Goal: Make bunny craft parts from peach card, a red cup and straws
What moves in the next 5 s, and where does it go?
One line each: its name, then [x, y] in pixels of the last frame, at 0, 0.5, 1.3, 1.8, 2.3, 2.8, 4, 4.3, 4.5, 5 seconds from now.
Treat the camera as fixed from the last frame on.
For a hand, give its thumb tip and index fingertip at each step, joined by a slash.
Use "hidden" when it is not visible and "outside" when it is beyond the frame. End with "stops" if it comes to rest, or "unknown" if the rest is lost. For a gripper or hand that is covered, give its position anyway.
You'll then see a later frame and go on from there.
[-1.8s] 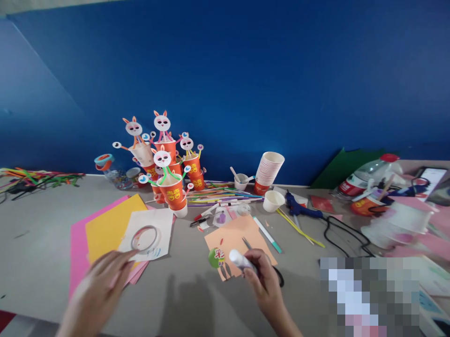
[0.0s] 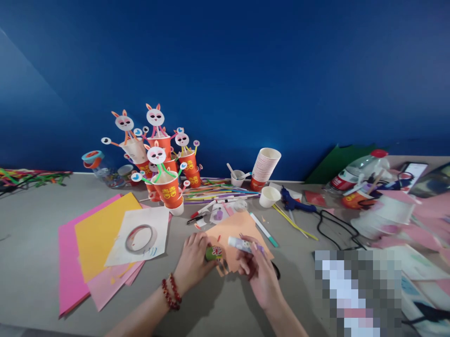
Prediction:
white and purple glue stick: [243, 245] [244, 256] [247, 265] [246, 282] [245, 280] [247, 277] [245, 273] [248, 271] [253, 263] [247, 266]
round bunny face cutout with green printed back: [214, 254] [222, 263] [226, 268] [225, 263] [226, 261] [227, 262] [226, 261] [228, 262] [230, 263] [226, 260]
left hand: [217, 260]/[211, 248] [213, 268]/[219, 272] [224, 268]/[230, 265] [222, 259]/[231, 248] [222, 266]/[234, 247] stops
right hand: [252, 245]/[243, 241] [235, 265]/[237, 248] [239, 269]/[240, 259] [243, 280]/[237, 266] [241, 276]/[235, 264] [241, 274]/[236, 262] [240, 269]/[237, 259] [242, 266]/[239, 257] [245, 262]/[241, 255] [240, 264]/[238, 256]

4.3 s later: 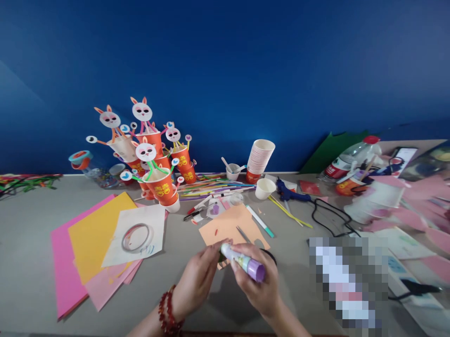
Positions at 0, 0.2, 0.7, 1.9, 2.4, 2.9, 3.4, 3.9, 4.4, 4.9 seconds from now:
white and purple glue stick: [243, 263] [248, 255] [242, 258] [242, 258] [242, 257] [241, 258] [248, 251] [243, 257] [244, 253] [243, 252]

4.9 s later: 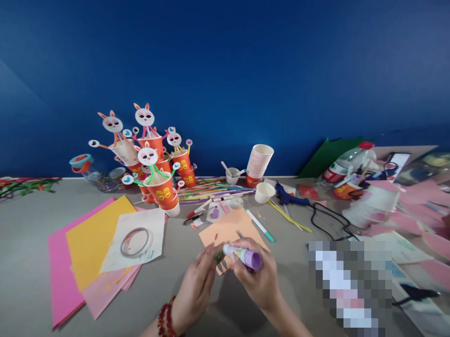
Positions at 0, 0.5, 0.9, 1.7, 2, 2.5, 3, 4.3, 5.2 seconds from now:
white and purple glue stick: [243, 256] [236, 262] [269, 247] [239, 243] [243, 234] [267, 212] stops
translucent purple glue stick cap: [214, 213] [214, 213] [214, 213] [214, 213] [214, 213] [214, 213] [214, 213] [274, 204] [272, 205]
round bunny face cutout with green printed back: [219, 256] [217, 254] [210, 249] [206, 253] [205, 254] [206, 254] [205, 250] stops
left hand: [215, 264]/[225, 244] [214, 264]/[223, 243] [202, 258]/[206, 243] [201, 253]/[208, 242] [202, 250]/[208, 246] [203, 250]/[209, 242] [201, 248]/[207, 244] [200, 246]/[206, 242] [201, 244]/[208, 241]
right hand: [233, 255]/[230, 249] [230, 258]/[227, 252] [262, 245]/[260, 237] [242, 250]/[243, 227] [240, 236]/[244, 218] [263, 214]/[268, 205] [229, 218]/[229, 206] [274, 208]/[272, 199] [268, 214]/[271, 201]

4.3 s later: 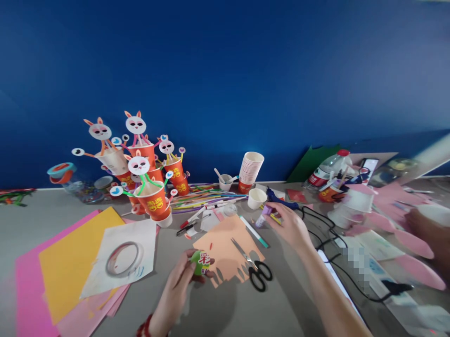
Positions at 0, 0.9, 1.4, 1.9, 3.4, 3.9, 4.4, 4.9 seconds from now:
round bunny face cutout with green printed back: [201, 262] [202, 261] [197, 260] [198, 262] [206, 257] [208, 267] [222, 278] [226, 274]
small peach bunny ear with red center: [211, 246] [211, 246] [211, 246] [211, 246] hidden hidden [231, 256] [228, 262]
left hand: [196, 259]/[202, 253] [197, 257]/[203, 252] [194, 256]/[199, 251] [193, 258]/[198, 252] [197, 274]/[202, 257] [199, 263]/[200, 266] [217, 273]/[212, 278] [220, 267]/[216, 274]
right hand: [267, 214]/[265, 205] [262, 220]/[265, 207] [260, 219]/[267, 204] [225, 243]/[217, 242] [208, 268]/[212, 276] [222, 267]/[219, 273] [237, 254]/[231, 256] [233, 256]/[228, 258]

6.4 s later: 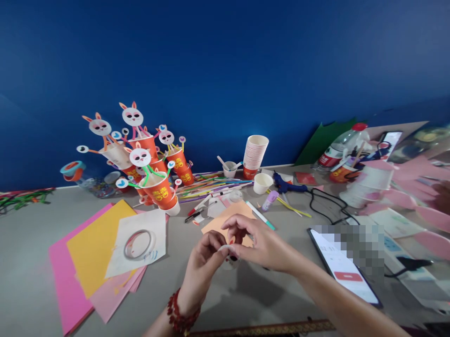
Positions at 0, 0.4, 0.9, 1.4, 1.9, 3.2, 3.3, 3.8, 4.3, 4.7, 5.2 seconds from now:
round bunny face cutout with green printed back: [229, 253] [229, 252] [188, 248] [188, 249] [185, 251] [214, 239] stops
small peach bunny ear with red center: [232, 241] [231, 240] [184, 234] [184, 236] [181, 238] [210, 226] stops
small peach bunny ear with red center: hidden hidden [194, 223] hidden hidden [221, 225] stops
left hand: [226, 246]/[221, 254] [226, 246]/[221, 253] [183, 241]/[181, 247] [182, 244]/[181, 248] [179, 246]/[179, 251] [209, 233]/[208, 242] stops
right hand: [231, 247]/[224, 232] [234, 244]/[225, 227] [217, 225]/[213, 226] [191, 223]/[193, 218] [195, 226]/[193, 225] [222, 224]/[226, 228] [222, 225]/[226, 228] [221, 227]/[224, 229] [218, 231]/[223, 226] [219, 231]/[222, 223] [218, 231]/[219, 222]

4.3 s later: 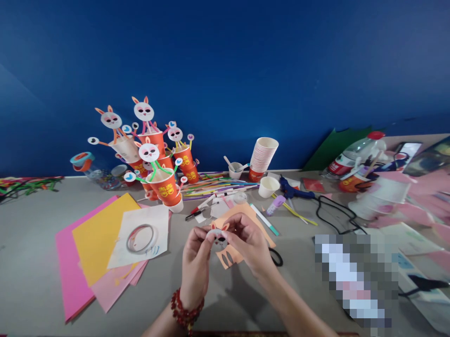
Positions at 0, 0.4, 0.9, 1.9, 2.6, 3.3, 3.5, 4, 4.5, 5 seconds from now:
round bunny face cutout with green printed back: [218, 240] [218, 239] [217, 239] [214, 240] [220, 238] [222, 252] [222, 253] [222, 252] [221, 237] [222, 226]
small peach bunny ear with red center: [214, 227] [214, 226] [212, 226] [209, 225] [214, 225] [218, 267] [218, 273] [220, 264] [216, 223] [218, 216]
small peach bunny ear with red center: [226, 227] [226, 226] [226, 227] [220, 227] [226, 225] [234, 268] [234, 274] [235, 265] [226, 223] [226, 216]
left hand: [213, 233]/[209, 242] [212, 233]/[210, 241] [212, 232]/[210, 240] [208, 232]/[209, 239] [211, 235]/[211, 238] [212, 257]/[216, 249] [212, 262]/[219, 254] [214, 253]/[217, 249] [215, 236]/[216, 238] [218, 226]/[215, 233]
right hand: [223, 232]/[227, 227] [224, 232]/[227, 224] [222, 232]/[224, 223] [228, 232]/[226, 235] [225, 234]/[229, 242] [231, 252]/[226, 254] [231, 254]/[225, 257] [230, 251]/[226, 251] [228, 234]/[232, 242] [233, 226]/[235, 227]

